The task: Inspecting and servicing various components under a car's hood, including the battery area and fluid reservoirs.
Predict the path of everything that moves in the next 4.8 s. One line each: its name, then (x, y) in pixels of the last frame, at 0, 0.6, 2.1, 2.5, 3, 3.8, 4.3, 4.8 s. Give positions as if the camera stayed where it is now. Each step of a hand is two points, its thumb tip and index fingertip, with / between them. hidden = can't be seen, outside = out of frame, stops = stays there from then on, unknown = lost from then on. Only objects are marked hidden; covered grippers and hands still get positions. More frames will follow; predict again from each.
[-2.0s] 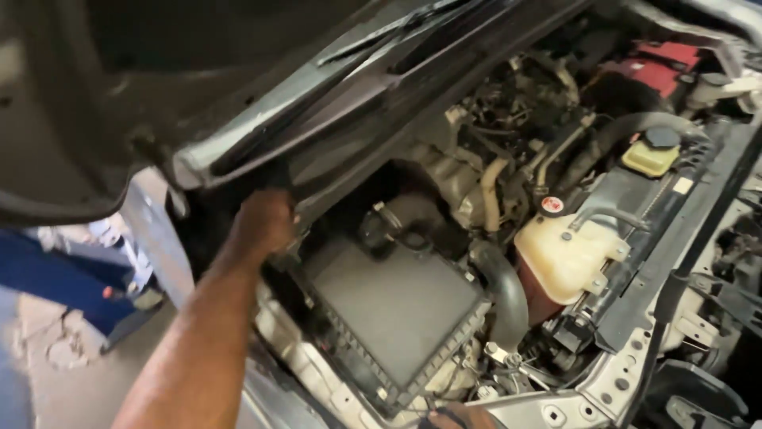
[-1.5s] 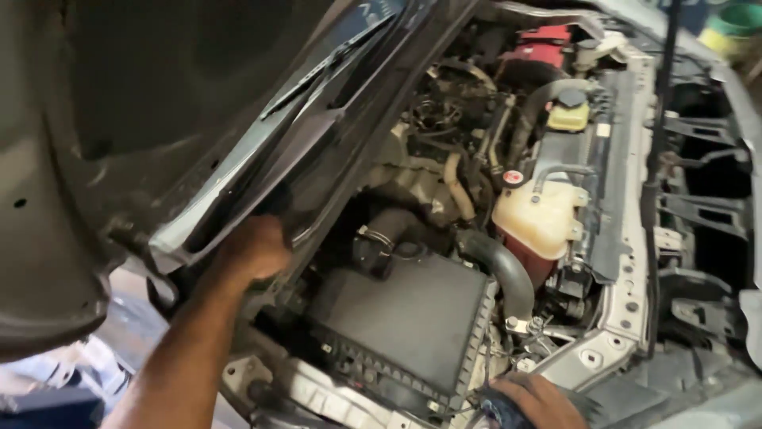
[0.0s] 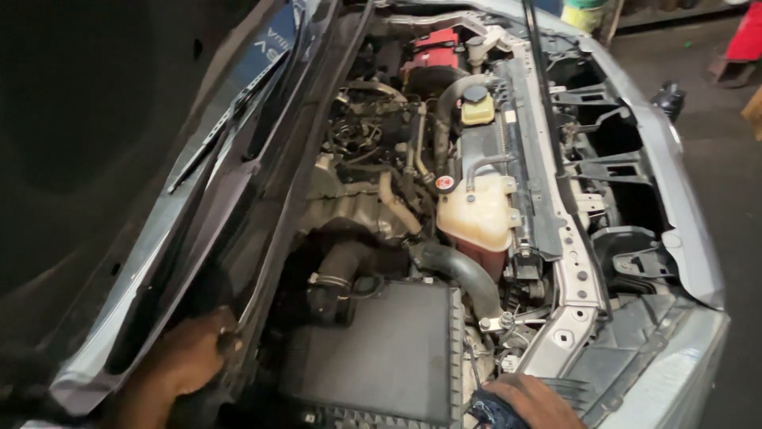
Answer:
dark blue rag: (494, 411) (492, 410) outside outside outside outside outside outside
long black rubber seal strip: (307, 155) (307, 155) (307, 155) (307, 155) (307, 155) (321, 198) (318, 196) (318, 187)
left hand: (242, 338)/(235, 328) (272, 296)/(257, 301) (257, 333)/(242, 334) (251, 346)/(242, 348) (277, 349)/(266, 350) (275, 324)/(262, 323) (280, 291)/(263, 292) (258, 315)/(259, 308)
right hand: (499, 419)/(486, 382) (502, 417)/(486, 383) outside/(497, 394) outside/(521, 419) outside/(511, 428) outside/(512, 411) outside/(506, 418) outside

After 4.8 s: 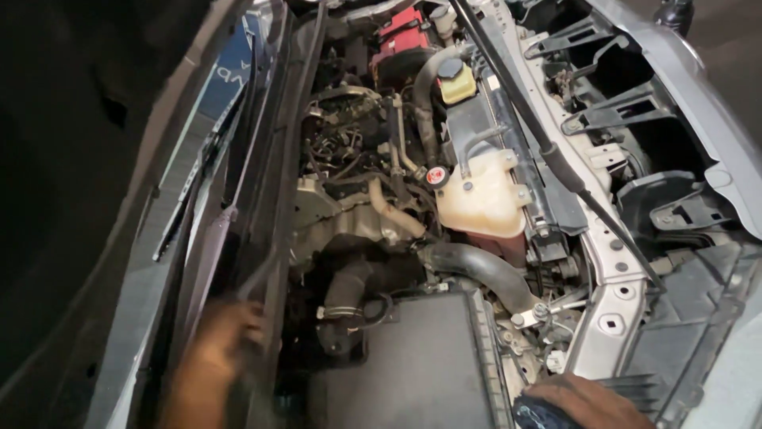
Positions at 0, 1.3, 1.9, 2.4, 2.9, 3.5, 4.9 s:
dark blue rag: (545, 416) hidden hidden (525, 413) (539, 409) (257, 390) (254, 366)
left hand: (258, 315)/(259, 306) (321, 259)/(312, 259) (269, 300)/(258, 296) (281, 324)/(259, 284) (294, 366)/(254, 327) outside outside

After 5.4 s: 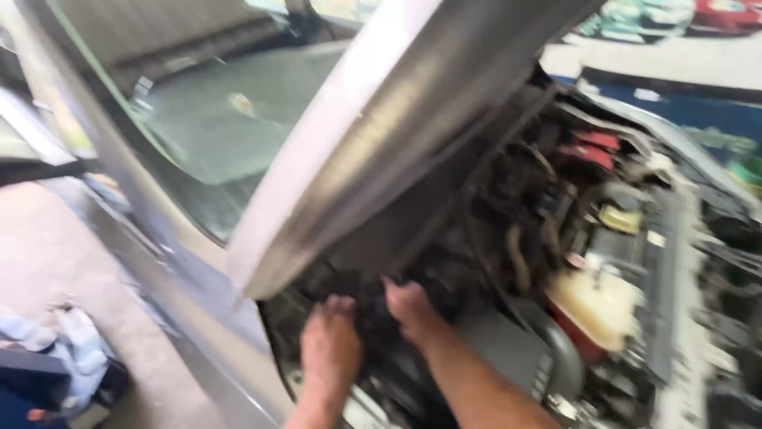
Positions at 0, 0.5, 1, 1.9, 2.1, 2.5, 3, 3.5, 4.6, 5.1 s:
dark blue rag: (379, 312) (385, 303) (423, 328) (369, 368) (370, 368) (365, 368) (363, 366) (364, 369) (416, 409) hidden
left hand: (349, 308)/(344, 299) (373, 309)/(351, 302) (387, 303)/(371, 291) (411, 301)/(401, 274) (407, 302)/(401, 272) (403, 305)/(395, 278) (403, 305)/(395, 276) (402, 304)/(393, 275) (360, 392)/(401, 375) (270, 412)/(295, 394)
right hand: (389, 295)/(382, 273) (380, 272)/(388, 272) (412, 298)/(407, 294) (364, 340)/(365, 343) (367, 338)/(366, 348) (375, 333)/(370, 330) (382, 335)/(370, 327) (383, 336)/(374, 337) (420, 401)/(407, 387) outside

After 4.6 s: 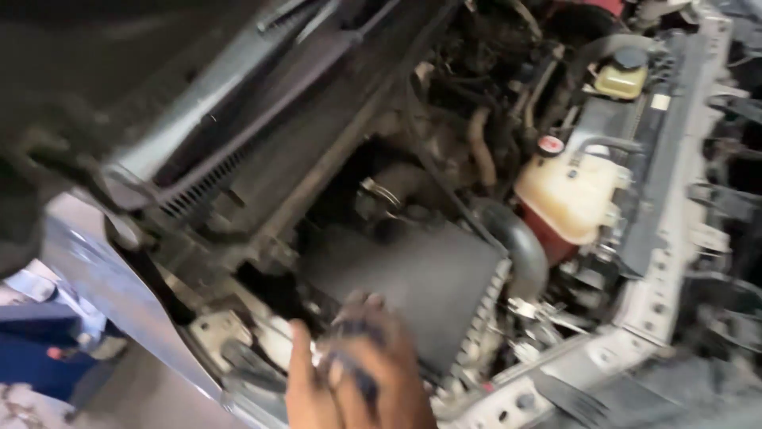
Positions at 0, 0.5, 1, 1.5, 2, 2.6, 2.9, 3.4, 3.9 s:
left hand: (295, 330)/(358, 305) (193, 351)/(242, 323) (163, 344)/(188, 315) (132, 370)/(152, 348) (124, 359)/(154, 343) (115, 358)/(146, 342) (107, 359)/(147, 339) (136, 338)/(153, 334) (156, 324)/(169, 324)
right hand: (360, 348)/(346, 328) (562, 379)/(563, 366) unknown

